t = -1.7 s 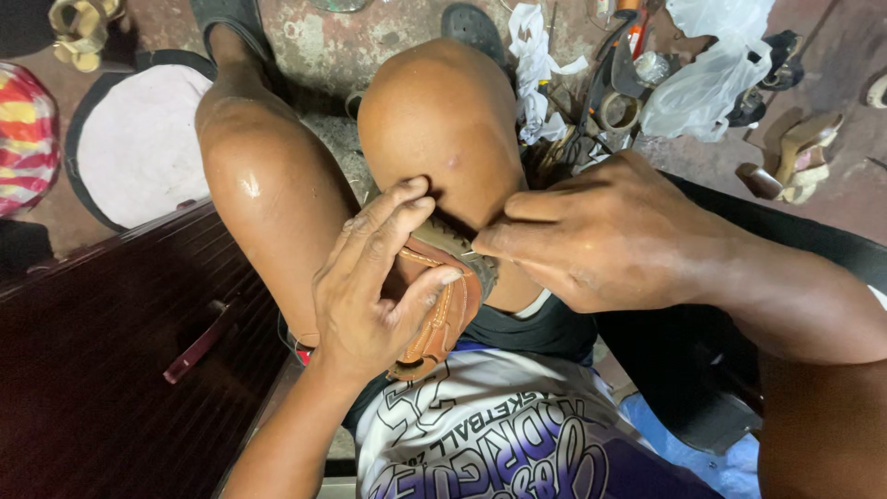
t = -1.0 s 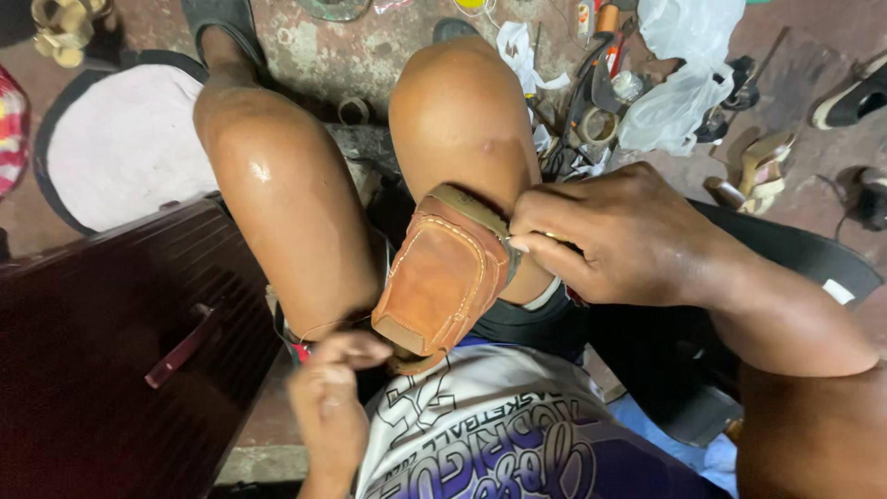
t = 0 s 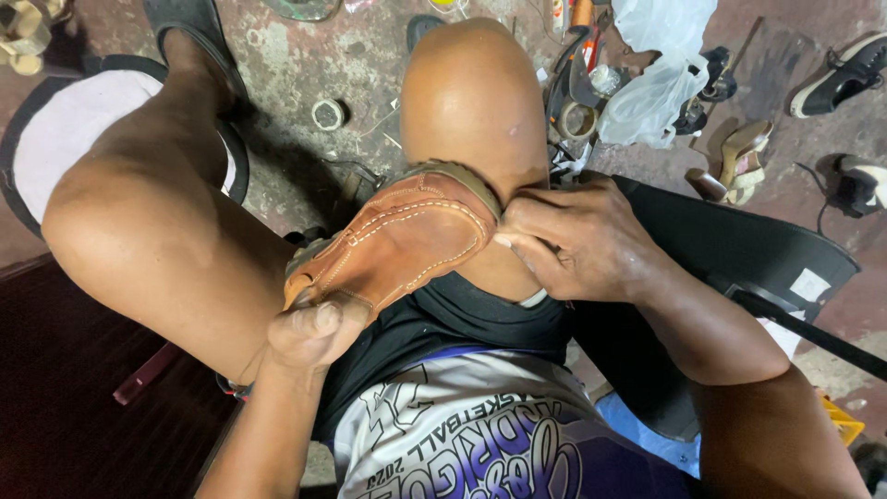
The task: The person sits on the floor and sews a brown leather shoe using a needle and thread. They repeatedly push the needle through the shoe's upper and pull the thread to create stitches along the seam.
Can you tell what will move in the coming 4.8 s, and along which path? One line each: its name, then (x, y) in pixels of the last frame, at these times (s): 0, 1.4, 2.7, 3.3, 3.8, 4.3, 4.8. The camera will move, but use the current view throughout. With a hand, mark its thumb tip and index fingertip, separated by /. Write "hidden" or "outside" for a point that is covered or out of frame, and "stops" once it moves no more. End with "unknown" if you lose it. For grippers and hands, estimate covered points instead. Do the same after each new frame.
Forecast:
brown leather shoe: (399, 245) (419, 243) (407, 245) (400, 238) (392, 237) (391, 239) (400, 236)
wooden-handled sewing awl: (541, 241) (567, 223) (567, 227) (562, 228) (522, 225) (517, 235) (515, 235)
thin brown sewing thread: (252, 360) hidden (343, 319) (238, 358) (253, 341) (243, 338) (239, 326)
left hand: (329, 315)/(384, 228) (108, 391)/(98, 403) (344, 331)/(322, 305) (330, 315)/(341, 311) (371, 282)/(380, 262) (380, 287)/(381, 235) (387, 290)/(395, 237)
right hand: (503, 239)/(508, 233) (530, 227)/(524, 214) (537, 225)/(519, 214) (531, 233)/(528, 217) (535, 235)/(524, 225) (543, 247)/(534, 237) (541, 249)/(529, 239)

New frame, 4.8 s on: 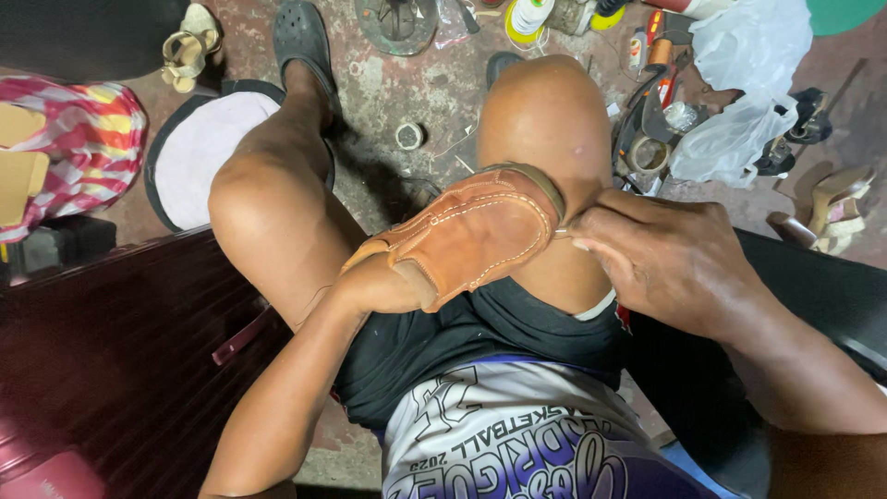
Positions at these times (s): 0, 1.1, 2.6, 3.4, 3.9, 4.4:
wooden-handled sewing awl: (571, 233) (568, 232) (575, 222) (557, 216) (558, 226) (561, 225)
right hand: (595, 247)/(584, 236) (585, 244)/(579, 228) (603, 254)/(584, 230) (566, 232)/(551, 215) (548, 238)/(587, 230) (543, 243)/(587, 231)

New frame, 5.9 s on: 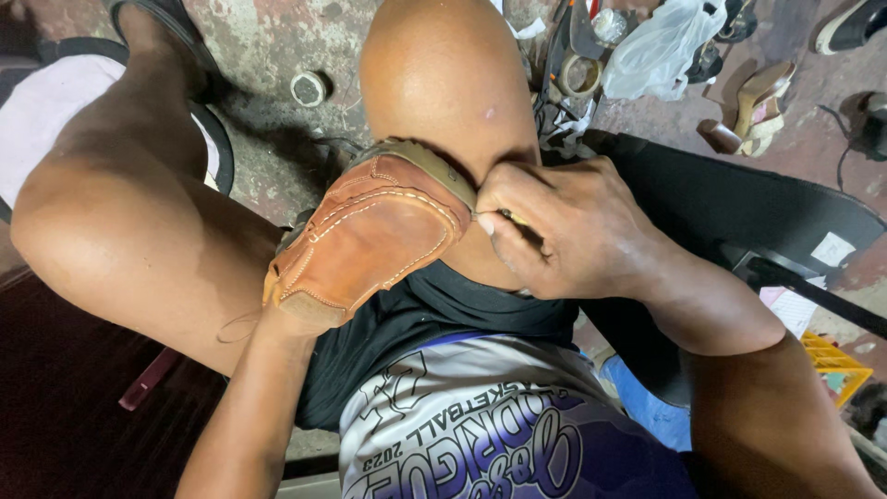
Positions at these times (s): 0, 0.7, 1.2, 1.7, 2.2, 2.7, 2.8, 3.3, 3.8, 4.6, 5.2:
brown leather shoe: (371, 234) (362, 227) (373, 213) (362, 210) (341, 238) (339, 214) (336, 214) (341, 231) (364, 221) (342, 227) (334, 240)
wooden-handled sewing awl: (507, 216) (519, 209) (537, 202) (527, 207) (521, 209) (507, 210) (504, 198) (470, 213) (492, 228) (472, 200) (553, 140)
thin brown sewing thread: (240, 326) (218, 369) (279, 331) (204, 337) (231, 339) (259, 340) (223, 310) (232, 322) (258, 286) (252, 301) (484, 198)
left hand: (346, 251)/(363, 225) (104, 427)/(91, 425) (261, 357)/(240, 355) (314, 284)/(322, 269) (330, 309)/(339, 250) (341, 251)/(353, 199) (337, 265)/(352, 215) (337, 265)/(350, 216) (348, 253)/(358, 202) (325, 264)/(333, 214) (266, 304)/(286, 263)
right hand: (484, 219)/(492, 212) (480, 210)/(487, 197) (494, 199)/(485, 181) (486, 211)/(480, 190) (489, 214)/(477, 201) (473, 201)/(464, 186) (471, 205)/(463, 190) (473, 219)/(467, 211) (462, 229)/(463, 217) (454, 219)/(509, 202) (491, 177)/(571, 134)

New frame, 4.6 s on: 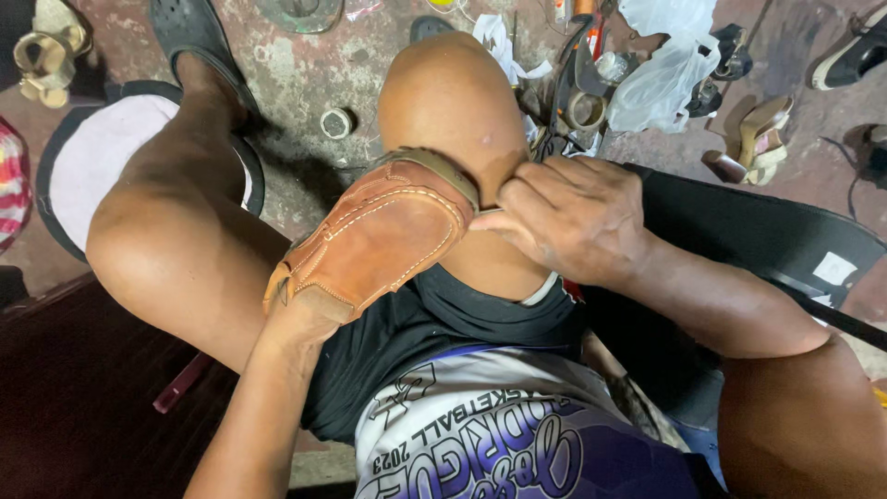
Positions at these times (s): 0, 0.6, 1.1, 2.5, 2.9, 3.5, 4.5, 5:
brown leather shoe: (374, 236) (366, 247) (372, 240) (393, 234) (403, 234) (386, 249) (374, 241) (364, 254)
wooden-handled sewing awl: (495, 209) (570, 158) (568, 207) hidden (612, 129) (551, 247) (531, 223) (533, 225)
thin brown sewing thread: (294, 294) (506, 209) (522, 230) (570, 183) (542, 206) (483, 254) (301, 290) (261, 341)
left hand: (358, 268)/(367, 224) (303, 301)/(322, 266) (485, 262)/(488, 233) (526, 262)/(551, 172) (548, 257)/(565, 156) (358, 292)/(366, 245) (318, 330)/(277, 310) (190, 378)/(195, 368)
right hand: (478, 227)/(528, 212) (513, 191)/(585, 153) (503, 241)/(580, 201) (624, 105)/(635, 118) (631, 160)/(613, 142) (544, 274)/(530, 208) (469, 244)/(497, 184) (476, 239)/(507, 183)

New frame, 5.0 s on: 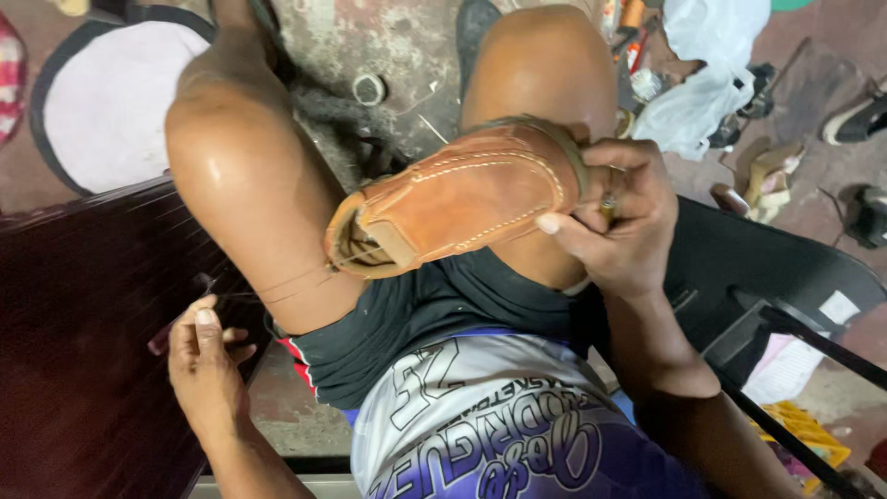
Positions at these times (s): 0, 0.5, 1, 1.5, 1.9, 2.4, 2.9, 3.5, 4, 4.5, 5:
brown leather shoe: (457, 198) (464, 189) (460, 196) (439, 199) (459, 196) (452, 207) (463, 200) (441, 207) (428, 209) (435, 211) (438, 205)
wooden-handled sewing awl: (608, 204) (613, 194) (644, 237) (576, 205) (664, 219) hidden hidden (657, 172) hidden hidden hidden
thin brown sewing thread: (284, 287) (400, 255) (560, 210) (576, 190) (592, 169) (619, 136) (340, 199) (601, 204) (558, 197) hidden hidden
left hand: (210, 313)/(214, 304) (396, 244)/(379, 248) (403, 230)/(404, 210) (378, 233)/(355, 246) (416, 241)/(409, 233) (394, 263)/(389, 256) (377, 227)/(433, 176) (304, 191)/(427, 168) (278, 173)/(428, 140) (284, 173)/(446, 143) (296, 184)/(432, 156)
right hand: (543, 211)/(590, 156) (547, 208)/(599, 153) (584, 283)/(626, 154) (532, 246)/(570, 202) (701, 211)/(665, 220) (634, 188)/(615, 199) (622, 169)/(558, 162) (689, 126)/(625, 150) (603, 214)/(595, 198) (561, 224)/(546, 204) (577, 221)/(549, 189)

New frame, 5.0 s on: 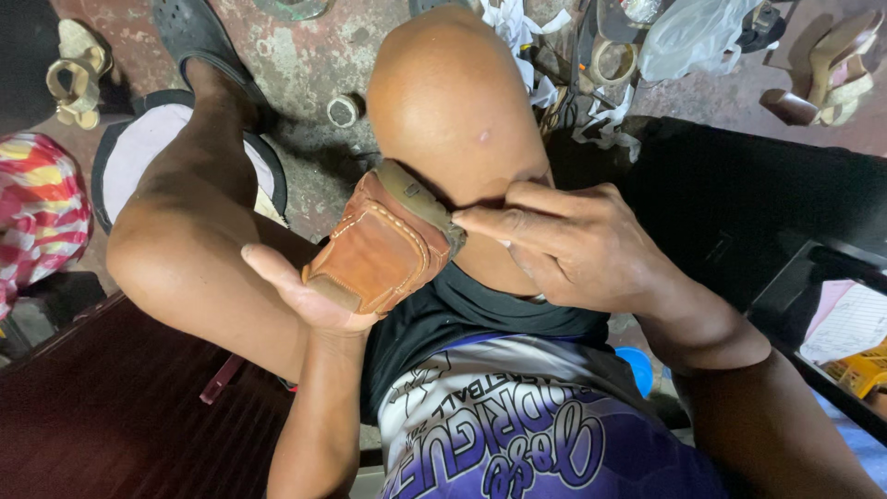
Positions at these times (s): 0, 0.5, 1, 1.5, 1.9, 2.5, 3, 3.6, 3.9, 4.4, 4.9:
brown leather shoe: (381, 244) (373, 249) (369, 250) (372, 259) (385, 253) (390, 239) (346, 255) (390, 256) (396, 241) (449, 209) (411, 219)
wooden-handled sewing awl: hidden (477, 232) hidden hidden hidden (510, 226) (487, 246) (513, 273) (546, 259) (607, 240) hidden
thin brown sewing thread: hidden hidden hidden (284, 259) (285, 275) (336, 363) (281, 353) (252, 339) (299, 290) hidden hidden
left hand: (243, 262)/(378, 187) (238, 264)/(361, 204) (230, 262)/(364, 210) (238, 299)/(334, 222) (281, 309)/(350, 231) (281, 342)/(308, 344) (205, 407)/(184, 410) (204, 364)/(178, 363) (338, 339)/(341, 308) (332, 345)/(335, 334) (400, 245)/(397, 231)
right hand: (510, 233)/(463, 214) (514, 228)/(469, 216) (501, 230)/(466, 221) (514, 227)/(473, 220) (481, 231)/(484, 225) (507, 244)/(518, 199) (341, 336)/(319, 322) (386, 279)/(395, 288) (392, 266)/(405, 275) (419, 256)/(418, 238) (374, 285)/(360, 280)

